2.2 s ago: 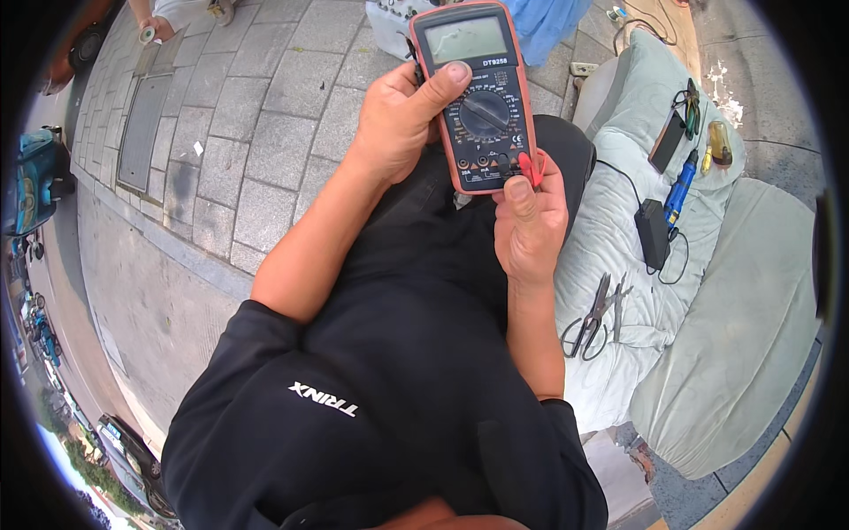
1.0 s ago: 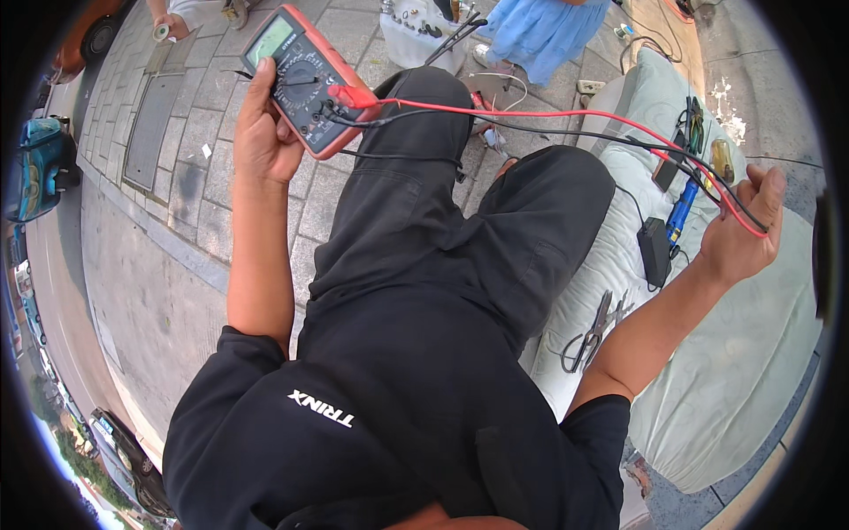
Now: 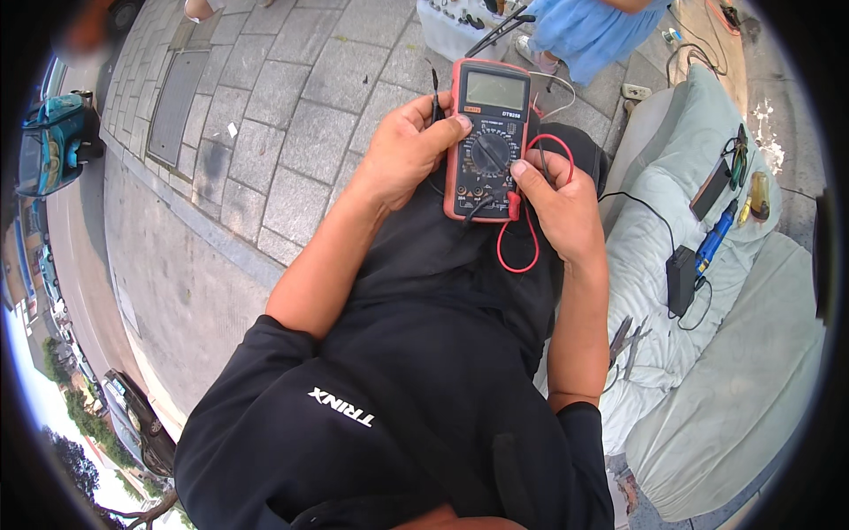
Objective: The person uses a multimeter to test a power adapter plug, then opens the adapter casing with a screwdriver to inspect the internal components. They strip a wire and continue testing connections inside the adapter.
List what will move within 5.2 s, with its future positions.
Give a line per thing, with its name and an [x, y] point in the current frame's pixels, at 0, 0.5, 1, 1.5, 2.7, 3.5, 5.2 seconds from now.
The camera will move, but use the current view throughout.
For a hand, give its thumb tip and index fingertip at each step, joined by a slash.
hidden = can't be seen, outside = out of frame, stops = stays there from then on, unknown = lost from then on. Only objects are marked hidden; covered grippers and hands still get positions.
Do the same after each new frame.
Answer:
red and black digital multimeter: [487, 140] [488, 137] [461, 115] [434, 136] [434, 90] [449, 147] [486, 162]
black power cord with two-pin plug: [436, 106] [440, 99] [335, 136] [427, 216] [414, 221] [397, 162] [515, 218]
red test lead with probe: [554, 142] [554, 136] [607, 203] [614, 316] [575, 340] [561, 245] [540, 237]
black test lead with probe: [541, 159] [542, 152] [627, 191] [652, 221] [593, 270] [521, 228] [584, 245]
left hand: [469, 120]/[476, 102] [477, 108]/[481, 100] [332, 114]/[370, 86] [418, 108]/[429, 126] [417, 84]/[439, 105] [440, 156]/[426, 144] [516, 227]/[518, 220]
right hand: [518, 164]/[510, 165] [518, 161]/[515, 157] [670, 270]/[642, 240] [758, 350]/[723, 316] [629, 353]/[613, 345] [495, 269]/[488, 257] [557, 263]/[559, 251]

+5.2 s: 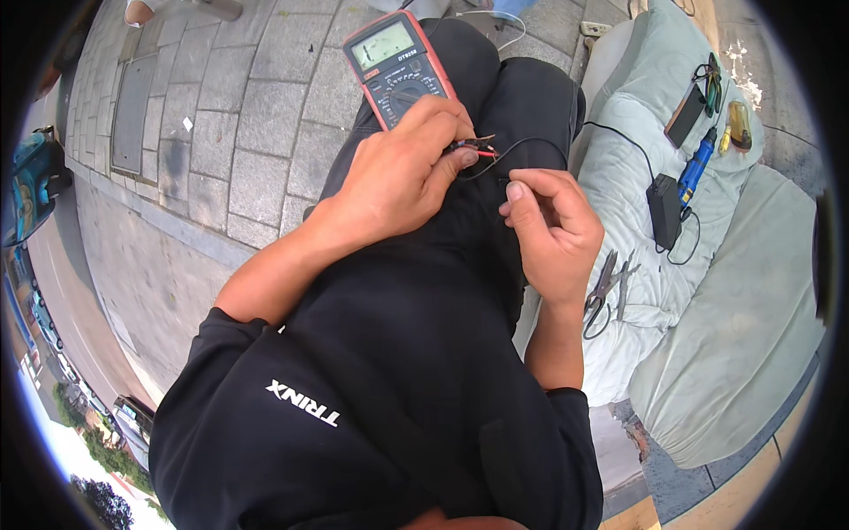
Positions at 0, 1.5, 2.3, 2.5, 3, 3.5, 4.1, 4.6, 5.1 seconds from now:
black power cord with two-pin plug: [462, 143] [479, 147] [474, 168] [473, 165] [483, 194] [480, 195] [480, 190] [478, 188] [326, 114]
red test lead with probe: [488, 155] [497, 167] [495, 192] [495, 192] [490, 183] [485, 180] [486, 179] [497, 187] [494, 162]
left hand: [464, 153]/[465, 144] [476, 160]/[470, 145] [475, 181]/[477, 163] [473, 178]/[478, 164] [460, 191]/[475, 176] [459, 188]/[474, 176] [467, 185]/[476, 172] [462, 184]/[475, 172] [377, 111]/[373, 90]
right hand: [517, 187]/[518, 174] [512, 156]/[507, 143] [514, 169]/[510, 140] [508, 177]/[502, 152] [507, 185]/[501, 197] [492, 183]/[491, 187] [496, 181]/[505, 181] [509, 179]/[510, 160] [507, 174]/[512, 157]

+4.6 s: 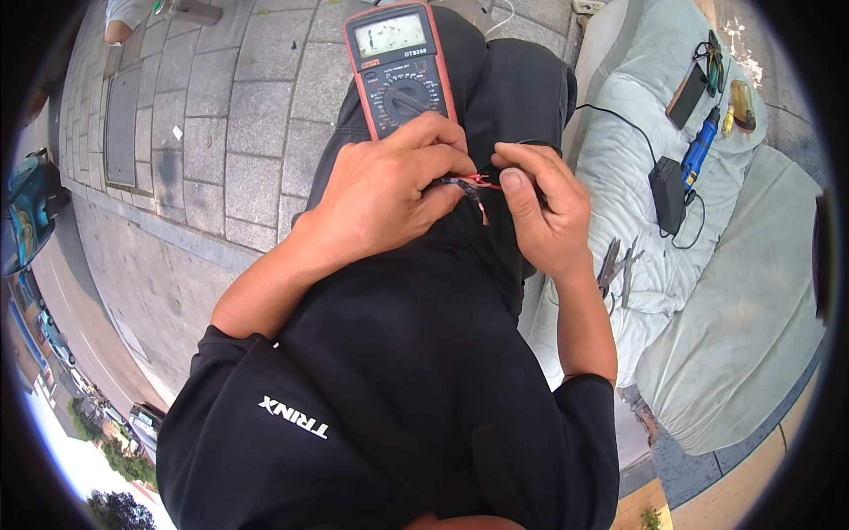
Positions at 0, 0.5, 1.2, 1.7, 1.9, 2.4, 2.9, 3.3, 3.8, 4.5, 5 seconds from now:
red and black digital multimeter: [399, 76] [399, 76] [462, 95] [498, 95] stops
black power cord with two-pin plug: [467, 188] [302, 121] [386, 94] [423, 85] [404, 146] [546, 281] [515, 235] [460, 185] [442, 197] [470, 207] [213, 303]
red test lead with probe: [488, 184] [485, 157] [515, 180] [545, 199] [624, 182] [585, 267] [567, 299] [498, 177] [484, 184] [511, 213] [427, 189]
black test lead with probe: [531, 142] [531, 142] [531, 142] [584, 145] [647, 233] [651, 273] [637, 333] [593, 266] [553, 265] [528, 269] [460, 218]
left hand: [450, 185]/[462, 171] [355, 114]/[350, 91] [435, 114]/[417, 86] [444, 88]/[443, 76] [454, 148]/[455, 137] [557, 305]/[553, 302] [542, 258]/[552, 236] [501, 190]/[499, 202] [484, 194]/[491, 210] [507, 233]/[512, 220] unknown
right hand: [500, 176]/[500, 155] [499, 169]/[503, 151] [578, 170]/[581, 150] [566, 183]/[551, 190] [624, 232]/[601, 225] [675, 291]/[607, 191] [684, 239]/[662, 220] [647, 177]/[599, 196] [633, 209]/[583, 233] [536, 179]/[513, 177] [439, 229]/[424, 193]

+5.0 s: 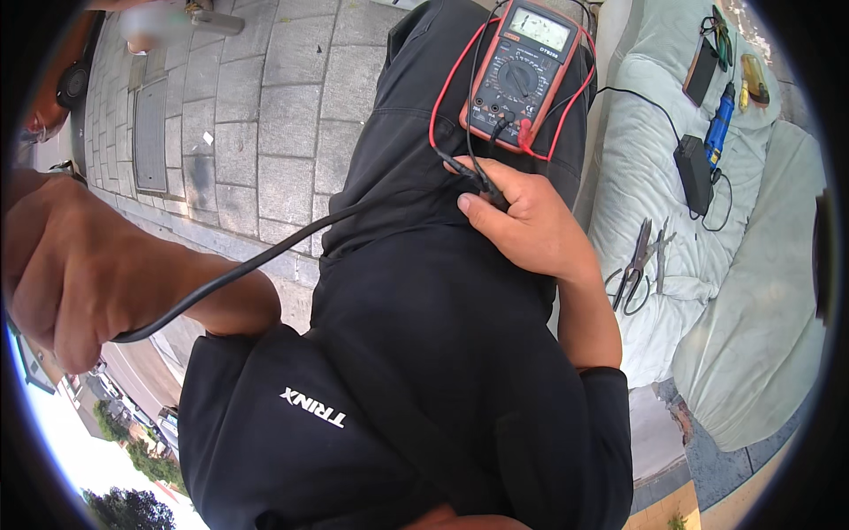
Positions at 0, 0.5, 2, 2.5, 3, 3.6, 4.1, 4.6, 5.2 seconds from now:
black power cord with two-pin plug: [245, 268] [453, 257] [425, 159] [422, 150] [412, 135] [414, 151] [407, 162] [406, 162] [411, 155]
red test lead with probe: [458, 166] [539, 149] [543, 109] [513, 116] [487, 104] [481, 106] [481, 107] [479, 106] [471, 102]
black test lead with probe: [491, 188] [547, 199] [562, 133] [531, 138] [515, 132] [521, 180] [511, 185] [538, 199] [538, 182]
right hand: [471, 203]/[456, 171] [538, 166]/[503, 179] [568, 105]/[519, 88] [531, 110]/[486, 103] [523, 99]/[472, 104] [464, 204]/[456, 176] [441, 200]/[430, 177] [470, 223]/[462, 195] [505, 198]/[487, 180]

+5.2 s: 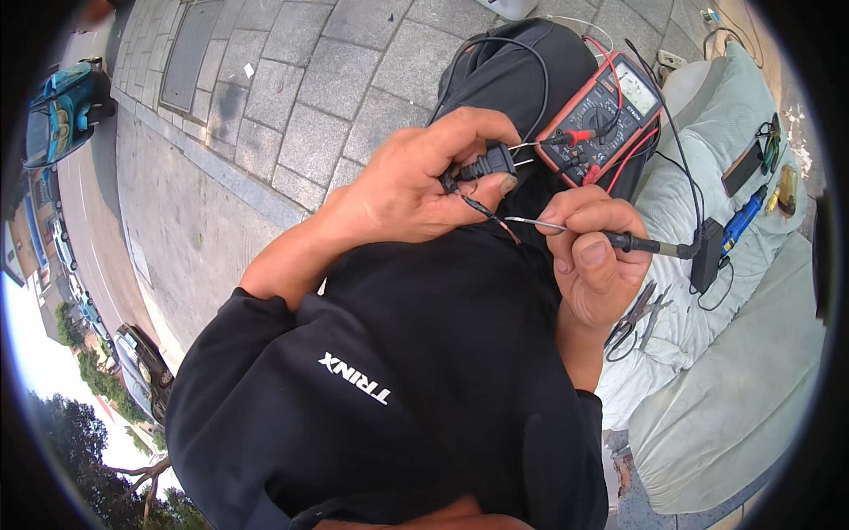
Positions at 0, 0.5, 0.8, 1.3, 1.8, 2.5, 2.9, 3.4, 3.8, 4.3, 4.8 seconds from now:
black power cord with two-pin plug: [491, 163] [485, 163] [488, 159] [485, 160] [480, 159] [461, 162] [442, 160] [450, 167] [452, 177] stops
red test lead with probe: [568, 138] [568, 136] [569, 135] [566, 135] [594, 138] [580, 144] [561, 141] [534, 152] stops
black test lead with probe: [624, 241] [616, 232] [634, 238] [609, 226] [609, 154] [594, 158] [578, 152] [636, 221] [597, 241] [589, 244] [594, 236]
left hand: [502, 190]/[512, 138] [498, 189]/[508, 138] [492, 181]/[508, 133] [487, 182]/[503, 135] [491, 178]/[499, 122] [488, 175]/[486, 144] [482, 165]/[473, 147] [473, 160]/[474, 149] [476, 173]/[480, 161] stops
right hand: [580, 239]/[565, 216] [573, 233]/[558, 220] [599, 243]/[579, 226] [574, 230]/[558, 217] [593, 142]/[562, 126] [567, 152]/[535, 136] [550, 151]/[516, 138] [672, 225]/[614, 193] [574, 245]/[534, 212] [560, 247]/[518, 224] [566, 237]/[520, 220]

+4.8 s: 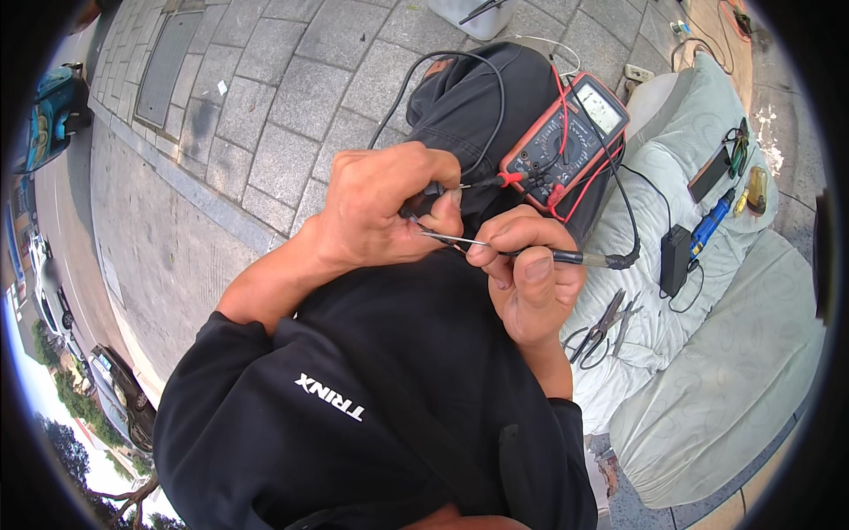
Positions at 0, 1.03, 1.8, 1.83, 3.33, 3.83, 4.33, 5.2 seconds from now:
black test lead with probe: [560, 256] [562, 249] [556, 238] [558, 239] [564, 243] [563, 233] [563, 235] hidden
right hand: [533, 258]/[488, 243] [546, 253]/[500, 235] [535, 236]/[490, 219] [535, 238]/[490, 221] [540, 242]/[495, 230] [541, 230]/[495, 218] [541, 233]/[496, 222] unknown

